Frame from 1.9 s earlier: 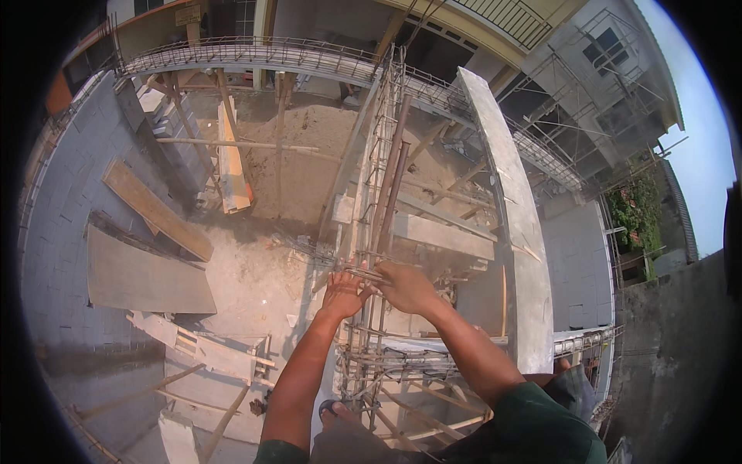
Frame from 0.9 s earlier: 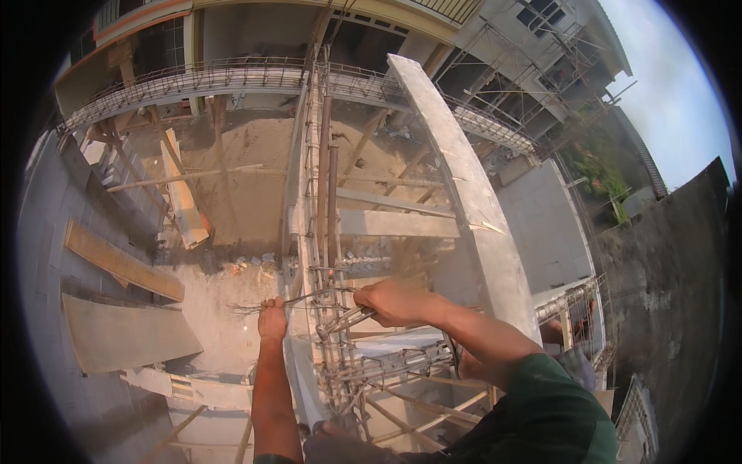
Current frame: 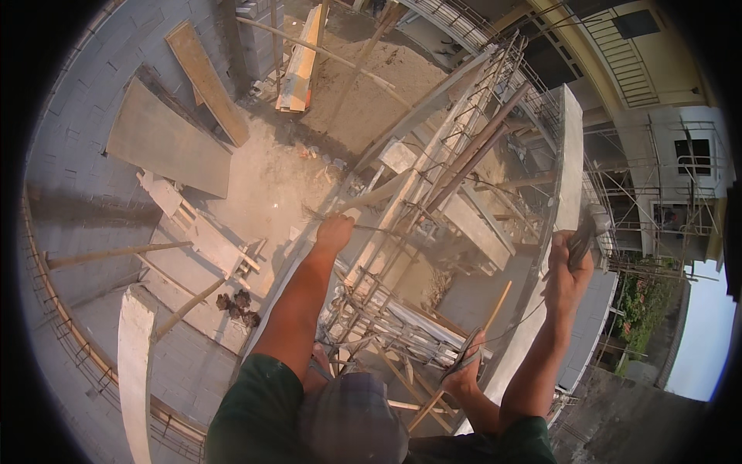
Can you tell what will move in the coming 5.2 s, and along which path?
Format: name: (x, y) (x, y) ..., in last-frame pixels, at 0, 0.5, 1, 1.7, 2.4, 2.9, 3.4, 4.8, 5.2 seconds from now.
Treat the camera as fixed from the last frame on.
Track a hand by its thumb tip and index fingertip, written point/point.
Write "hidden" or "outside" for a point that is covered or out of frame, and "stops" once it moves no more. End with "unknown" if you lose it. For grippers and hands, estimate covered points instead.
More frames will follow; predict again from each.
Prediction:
metal pincers: (582, 240) (512, 260) (499, 232) (402, 268) (381, 292) (393, 264) (393, 298) (403, 296) (429, 285)
strand of tie wire: (510, 328) (437, 224) (396, 244) (323, 278) (322, 303) (339, 287) (348, 300) (349, 288) (359, 287)
left hand: (349, 227)/(348, 225) (355, 220)/(348, 183) (315, 249)/(303, 260) (272, 311)/(260, 295) (287, 310)/(285, 314) (308, 292)/(312, 290) (304, 293)/(313, 293) (285, 277)/(292, 272) (313, 257)/(325, 256)
right hand: (555, 237)/(552, 238) (496, 254)/(497, 258) (478, 236)/(480, 236) (420, 276)/(420, 268) (392, 302)/(394, 295) (395, 275)/(399, 272) (391, 311)/(396, 314) (418, 305)/(415, 298) (439, 299)/(443, 296)

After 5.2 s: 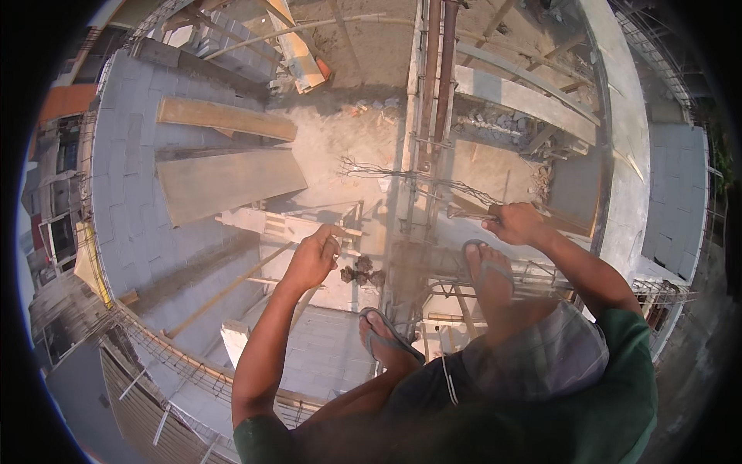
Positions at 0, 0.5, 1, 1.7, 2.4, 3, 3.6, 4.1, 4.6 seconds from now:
metal pincers: (475, 213) (360, 222) (442, 117) (482, 234) (548, 249) (530, 247) (501, 233) (478, 235) (485, 236)
strand of tie wire: (388, 249) (305, 225) (248, 160) (437, 243) (458, 255) (466, 248) (441, 245) stops
left hand: (328, 242)/(341, 235) (281, 189)/(291, 160) (121, 172)/(123, 155) (390, 229)/(391, 230) (389, 234)/(388, 232) (397, 239)/(395, 237) (384, 255)/(390, 240) (392, 260)/(398, 242) (394, 264)/(397, 246)
right hand: (490, 227)/(497, 220) (346, 268)/(359, 264) (393, 190)/(415, 183) (471, 262)/(482, 256) (557, 272)/(563, 262) (548, 262)/(552, 255) (510, 242)/(509, 233) (494, 245)/(492, 240) (505, 241)/(502, 235)

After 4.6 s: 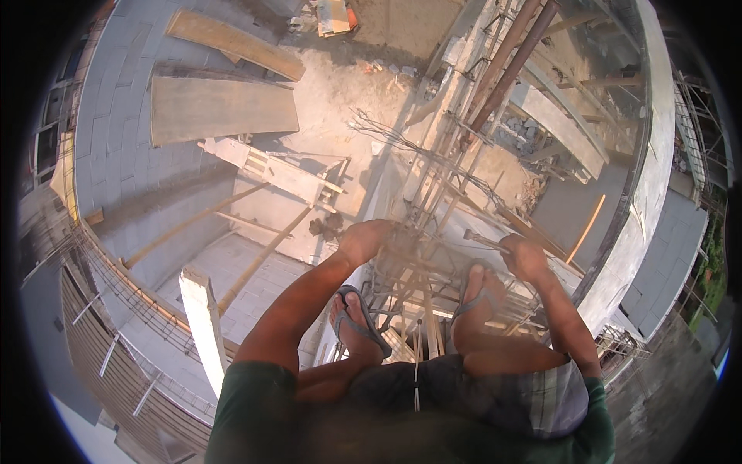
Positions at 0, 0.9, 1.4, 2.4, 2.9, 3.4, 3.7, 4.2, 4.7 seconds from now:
metal pincers: (487, 242) (480, 238) (461, 228) (446, 226) (446, 227) (447, 226) (446, 228) (452, 230) (456, 236)
strand of tie wire: (435, 240) (433, 238) (424, 234) (416, 239) (416, 240) (418, 242) (424, 244) stops
left hand: (382, 244)/(390, 225) (381, 248)/(387, 221) (382, 241)/(383, 215) (379, 240)/(382, 235) (380, 253)/(382, 251) (396, 248)/(400, 253) (402, 241)/(413, 245) (406, 233)/(415, 234) (404, 230)/(409, 236)
right hand: (505, 255)/(504, 248) (496, 247)/(491, 237) (477, 231)/(471, 222) (458, 234)/(458, 230) (457, 237)/(454, 228) (453, 245)/(444, 238) (447, 249)/(438, 243) (449, 251)/(444, 245) (453, 259)/(448, 253)

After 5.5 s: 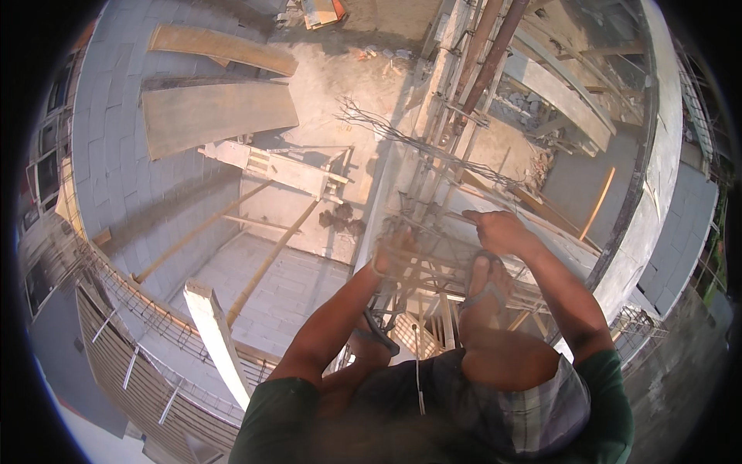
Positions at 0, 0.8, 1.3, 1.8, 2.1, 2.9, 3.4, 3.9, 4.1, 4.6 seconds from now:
metal pincers: (459, 217) (467, 230) (451, 233) (459, 234) (466, 235) (453, 235) (447, 233) (446, 230) (440, 224) (465, 215)
strand of tie wire: (438, 232) (504, 220) (503, 224) (505, 227) (506, 227) (492, 224) (414, 235) (414, 234) (415, 229) (421, 225)
left hand: (407, 231)/(407, 241) (402, 240)/(405, 242) (405, 238)/(408, 244) (407, 241)/(408, 245) (408, 241)/(408, 243) (397, 241)/(400, 243) (376, 239)/(384, 222) (380, 240)/(384, 216) (392, 239)/(386, 215) (385, 238)/(392, 216)
right hand: (486, 233)/(467, 212) (467, 244)/(452, 235) (457, 249)/(449, 241) (454, 245)/(450, 235) (454, 250)/(450, 236) (448, 250)/(448, 246) (449, 247)/(449, 238) (442, 249)/(451, 235) (451, 254)/(460, 243) (460, 234)/(458, 219)

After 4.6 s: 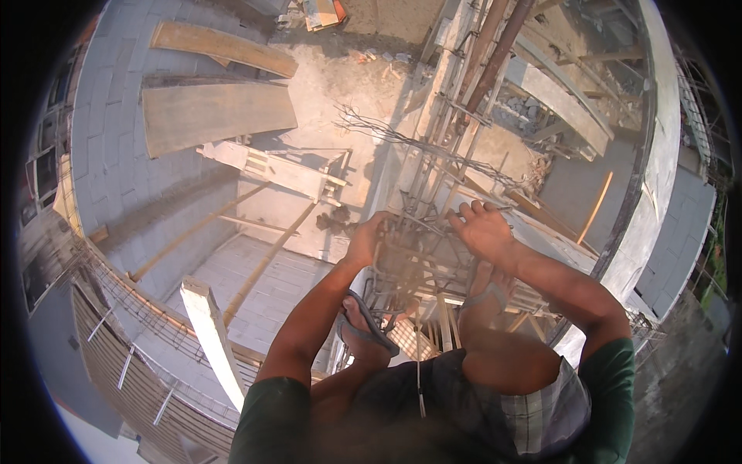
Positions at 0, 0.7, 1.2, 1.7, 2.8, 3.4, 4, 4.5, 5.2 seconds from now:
metal pincers: (466, 215) (458, 224) (447, 237) (460, 225) (442, 234) (449, 227) (447, 233) (454, 233) (446, 225)
right hand: (461, 234)/(459, 219) (472, 243)/(470, 223) (447, 243)/(468, 263) (468, 245)/(476, 227) (462, 245)/(465, 230) (462, 240)/(466, 237) (456, 242)/(470, 240) (467, 254)/(475, 239) (467, 235)/(469, 221)

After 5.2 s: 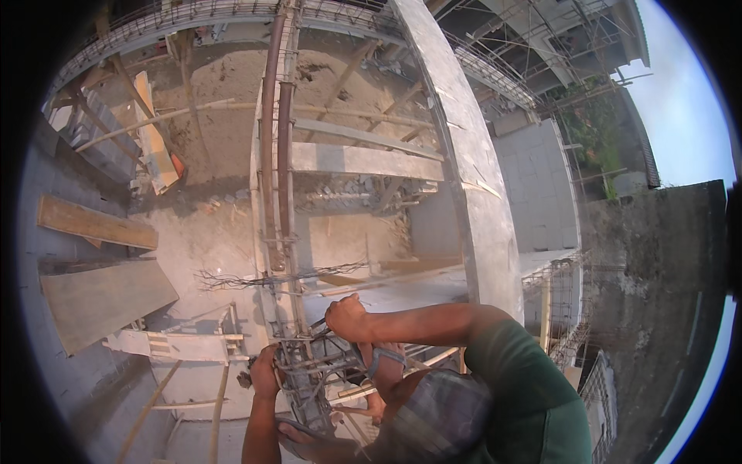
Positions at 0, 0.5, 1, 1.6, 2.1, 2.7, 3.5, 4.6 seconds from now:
right hand: (341, 326)/(337, 314) (340, 329)/(340, 323) (325, 352)/(341, 349) (320, 339)/(343, 350) (333, 334)/(328, 321) (337, 345)/(343, 339) (317, 340)/(337, 348) (330, 341)/(342, 331)

